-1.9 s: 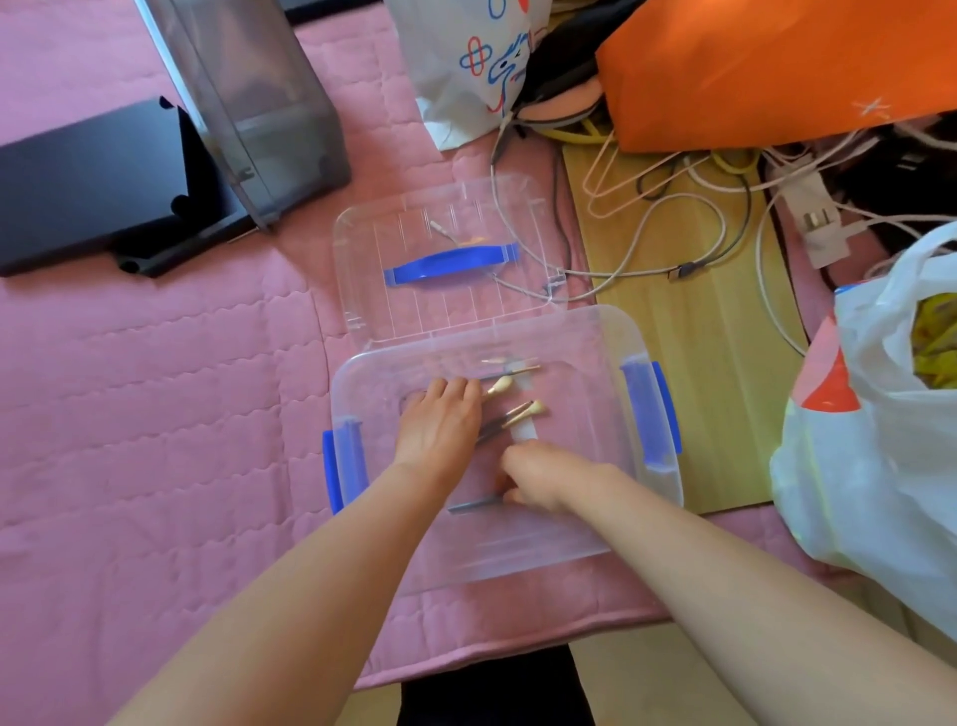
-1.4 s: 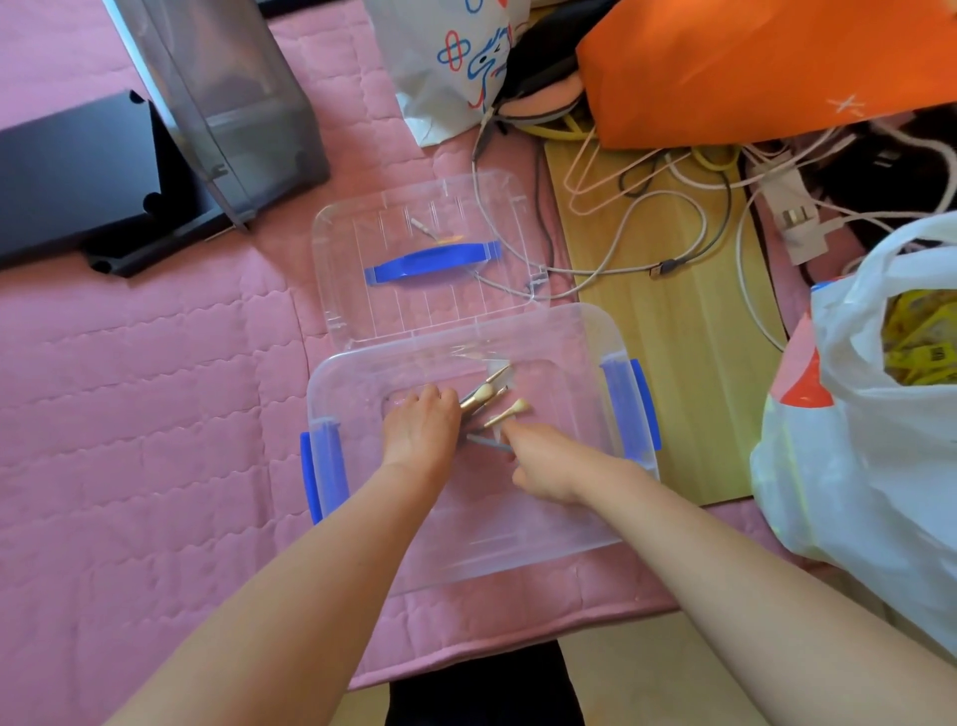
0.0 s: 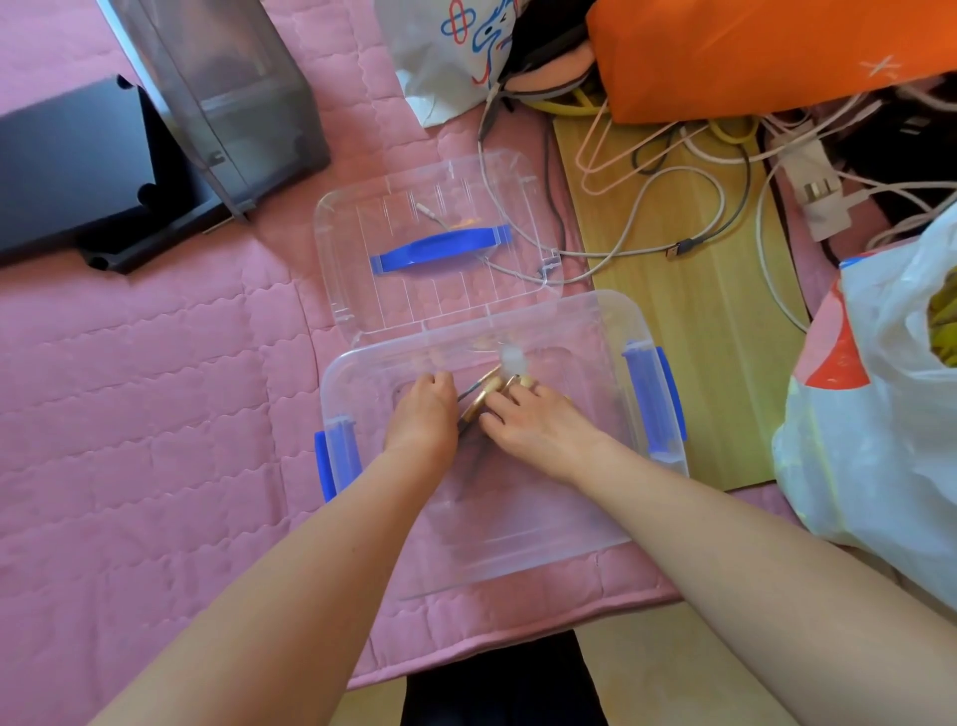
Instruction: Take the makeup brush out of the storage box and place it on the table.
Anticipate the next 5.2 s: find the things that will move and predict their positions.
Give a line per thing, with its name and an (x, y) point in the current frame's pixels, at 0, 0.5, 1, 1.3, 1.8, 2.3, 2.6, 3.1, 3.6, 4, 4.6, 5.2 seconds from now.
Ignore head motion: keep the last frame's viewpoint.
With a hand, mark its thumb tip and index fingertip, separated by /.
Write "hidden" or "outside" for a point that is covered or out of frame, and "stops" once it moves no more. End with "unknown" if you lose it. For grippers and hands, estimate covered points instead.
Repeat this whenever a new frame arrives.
bunch of gray-handled makeup brushes: (465, 409) (469, 408) (467, 406) (475, 414) (470, 400) (429, 440) (394, 534) hidden hidden hidden hidden hidden
bunch of gray-handled makeup brushes: (487, 436) (491, 446) (509, 451) (519, 459) (524, 451) (546, 474) (624, 569) hidden hidden hidden hidden hidden
left hand: (447, 409)/(442, 400) (461, 408)/(441, 404) (464, 428)/(448, 410) (457, 420)/(451, 413) (465, 422)/(458, 419) (436, 452)/(450, 457) (408, 550)/(448, 545) unknown
right hand: (538, 444)/(520, 435) (526, 432)/(525, 439) (534, 424)/(515, 419) (539, 437)/(521, 437) (549, 446)/(526, 441) (567, 476)/(551, 486) (611, 602)/(578, 537) unknown

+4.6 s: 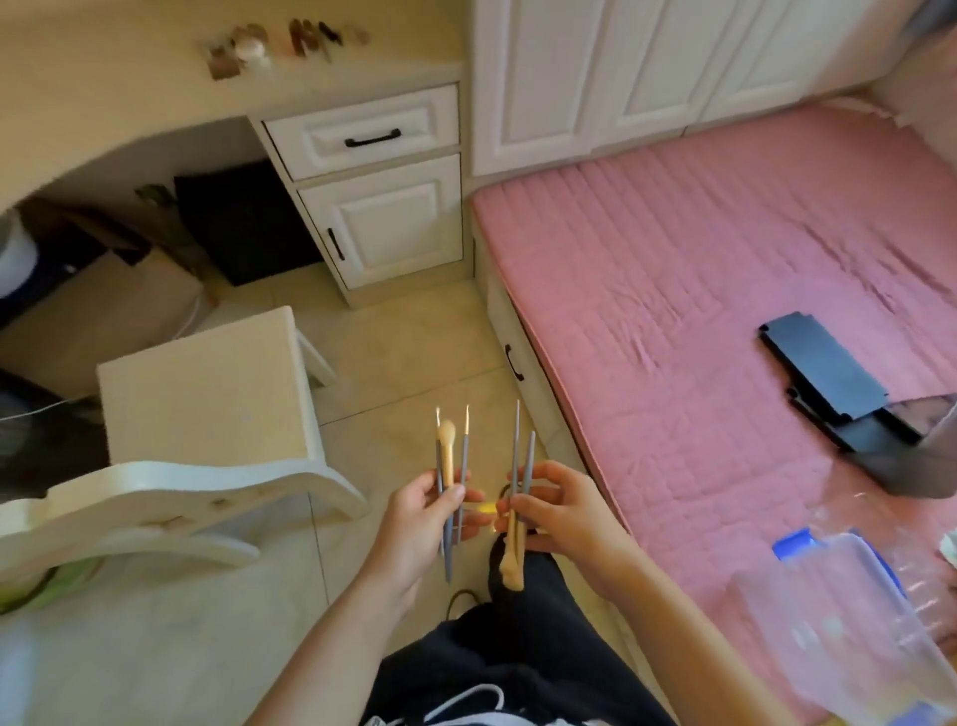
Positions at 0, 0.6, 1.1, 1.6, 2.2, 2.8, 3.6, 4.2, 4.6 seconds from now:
bunch of gray-handled makeup brushes: (449, 488) (450, 310) (399, 207) (347, 107) (357, 41) (370, 26) (384, 31) (398, 29) (398, 29)
bunch of gray-handled makeup brushes: (519, 495) (514, 289) (454, 190) (399, 91) (397, 22) (400, 6) (409, 29) stops
left hand: (457, 485)/(468, 474) (455, 307)/(462, 302) (404, 200)/(409, 199) (351, 99)/(356, 98) (363, 37)/(368, 36) (377, 23)/(378, 17) (389, 31)/(391, 26) (382, 30)/(382, 33) (378, 28)/(380, 26)
right hand: (509, 495)/(508, 476) (508, 292)/(500, 279) (451, 190)/(444, 184) (394, 88)/(392, 82) (393, 21)/(389, 14) (396, 5)/outside (404, 27)/(405, 31) (411, 25)/(417, 23) (409, 17)/(413, 22)

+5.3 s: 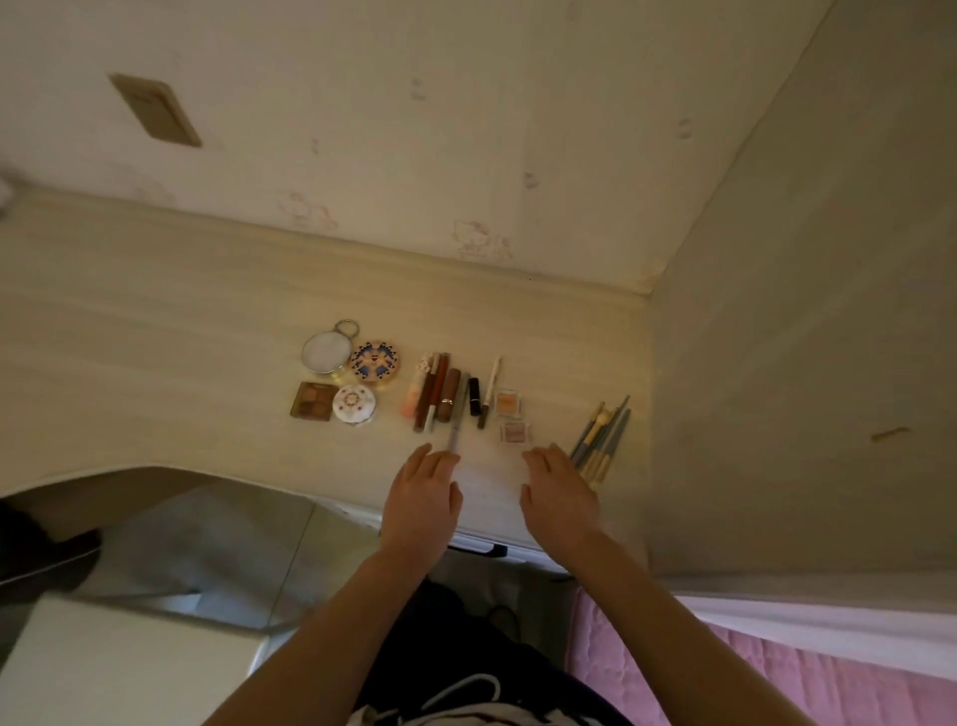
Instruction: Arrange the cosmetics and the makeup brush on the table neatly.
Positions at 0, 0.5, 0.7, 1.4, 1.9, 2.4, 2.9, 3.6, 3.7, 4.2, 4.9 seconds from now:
round silver compact with ring: (326, 350) (326, 350) (326, 350) (323, 358) (310, 349) (258, 301) (175, 291) (169, 296) (170, 298) (177, 305) (136, 366)
left hand: (455, 478)/(456, 448) (330, 409)/(332, 393) (294, 377)/(295, 361) (310, 358)/(302, 343) (291, 338)/(293, 333) (241, 299)/(239, 290) (145, 296)/(166, 279) (163, 325)/(168, 273) (166, 328)/(168, 271) (167, 335)/(183, 283) (127, 396)/(139, 349)
right hand: (525, 477)/(524, 442) (416, 405)/(420, 381) (373, 376)/(381, 361) (324, 363)/(350, 339) (326, 332)/(334, 332) (269, 291)/(281, 286) (196, 283)/(208, 281) (185, 285)/(191, 276) (185, 287)/(191, 280) (183, 317)/(189, 290) (130, 386)/(144, 348)

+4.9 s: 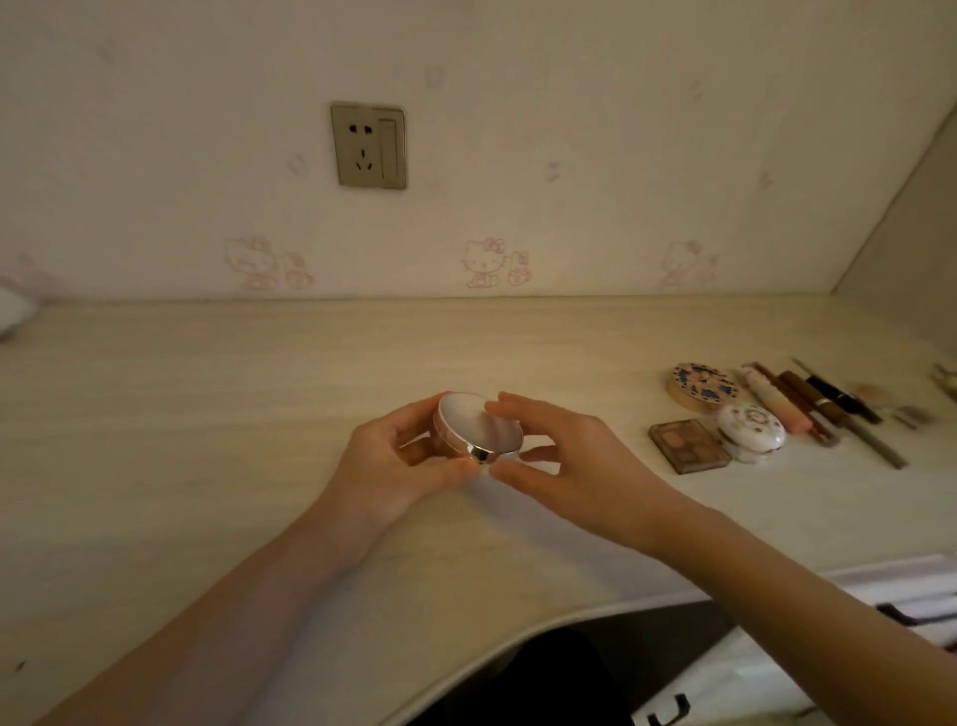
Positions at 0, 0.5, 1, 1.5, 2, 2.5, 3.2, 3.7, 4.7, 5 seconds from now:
round silver compact with ring: (477, 428) (466, 424) (464, 422) (462, 433) (459, 458) (466, 476) (457, 472) (457, 468) (431, 410) (410, 372)
left hand: (486, 479)/(467, 402) (460, 475)/(448, 399) (463, 478)/(447, 401) (471, 491)/(430, 371) (469, 517)/(459, 401) (477, 531)/(441, 401) (465, 512)/(409, 418) (454, 514)/(429, 461) (427, 439)/(411, 394) (405, 392)/(393, 361)
right hand: (487, 459)/(481, 396) (470, 477)/(456, 378) (473, 454)/(452, 383) (484, 419)/(456, 379) (482, 446)/(452, 403) (485, 464)/(460, 427) (479, 452)/(456, 420) (474, 429)/(446, 416) (449, 433)/(443, 393) (426, 391)/(421, 357)

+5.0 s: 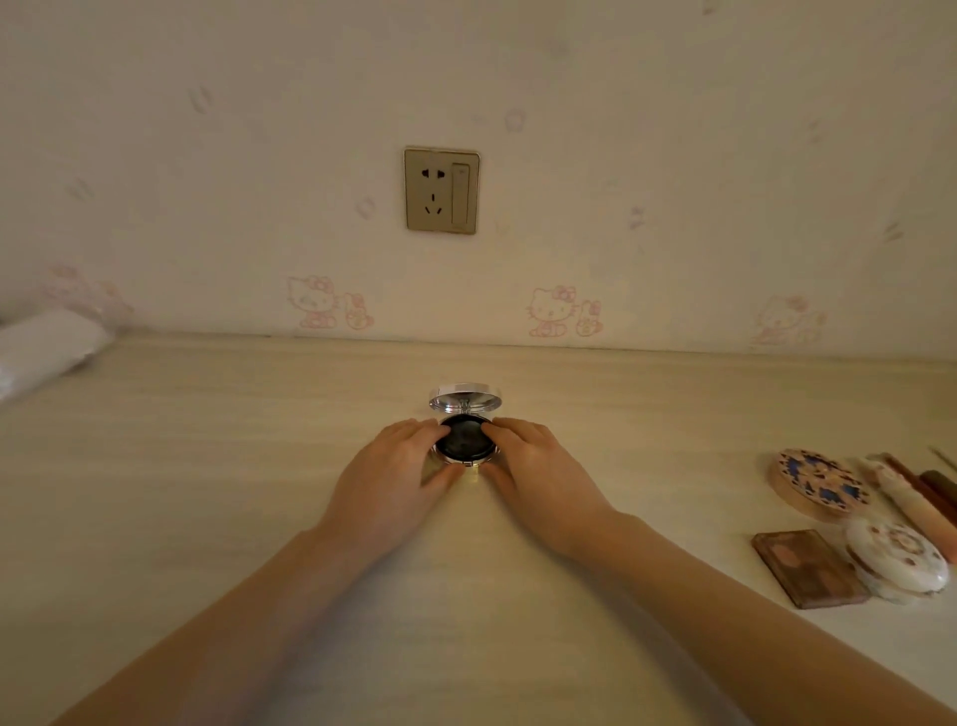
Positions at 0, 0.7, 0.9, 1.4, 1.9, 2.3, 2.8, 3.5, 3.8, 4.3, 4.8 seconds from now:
round silver compact with ring: (465, 431) (449, 384) stops
pink and blue patterned compact: (819, 484) (819, 484) (819, 484) (819, 484) (819, 484) (806, 468) (800, 462) (766, 427) (691, 435) (561, 498) (539, 499)
left hand: (459, 458)/(449, 419) (447, 404)/(437, 377) (443, 406)/(437, 375) (490, 423)/(498, 396) (712, 485)/(717, 462) (789, 459)/(745, 436) (796, 465)/(757, 437) (746, 425)/(731, 391) (670, 429)/(654, 388) (540, 484)/(536, 459) (559, 557)/(520, 469)
right hand: (483, 458)/(479, 417) (471, 401)/(462, 376) (473, 403)/(462, 368) (592, 431)/(583, 394) (804, 467)/(791, 438) (835, 459)/(848, 464) (823, 452)/(823, 434) (790, 400)/(795, 387) (727, 430)/(713, 383) (579, 547)/(575, 459) (550, 536)/(546, 461)

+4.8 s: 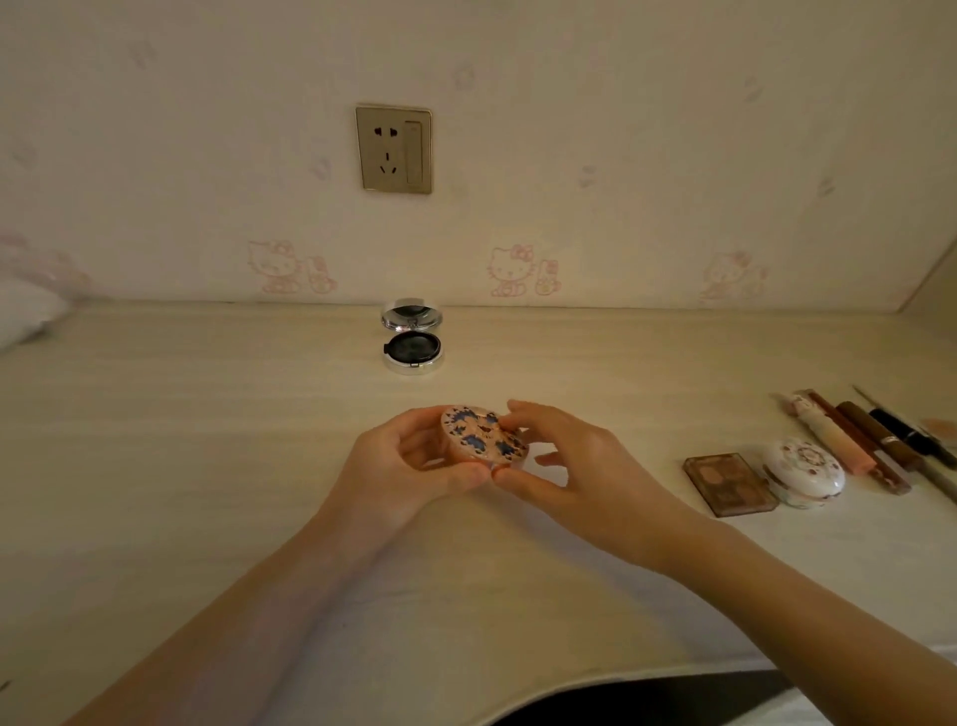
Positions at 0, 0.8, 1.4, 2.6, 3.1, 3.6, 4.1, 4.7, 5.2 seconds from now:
pink and blue patterned compact: (484, 437) (488, 461) (491, 479) (491, 468) (493, 466) (499, 439) (499, 369) (494, 349) (492, 348)
left hand: (500, 485)/(469, 414) (497, 506)/(482, 431) (503, 528)/(461, 409) (510, 517)/(453, 407) (484, 506)/(465, 476) (487, 463)/(486, 437) (491, 383)/(487, 365) (483, 362)/(475, 352) (482, 362)/(473, 347)
right hand: (493, 469)/(493, 406) (508, 479)/(482, 432) (492, 474)/(474, 443) (530, 422)/(526, 383) (505, 508)/(509, 454) (507, 475)/(513, 426) (500, 390)/(507, 365) (501, 372)/(504, 351) (511, 370)/(511, 355)

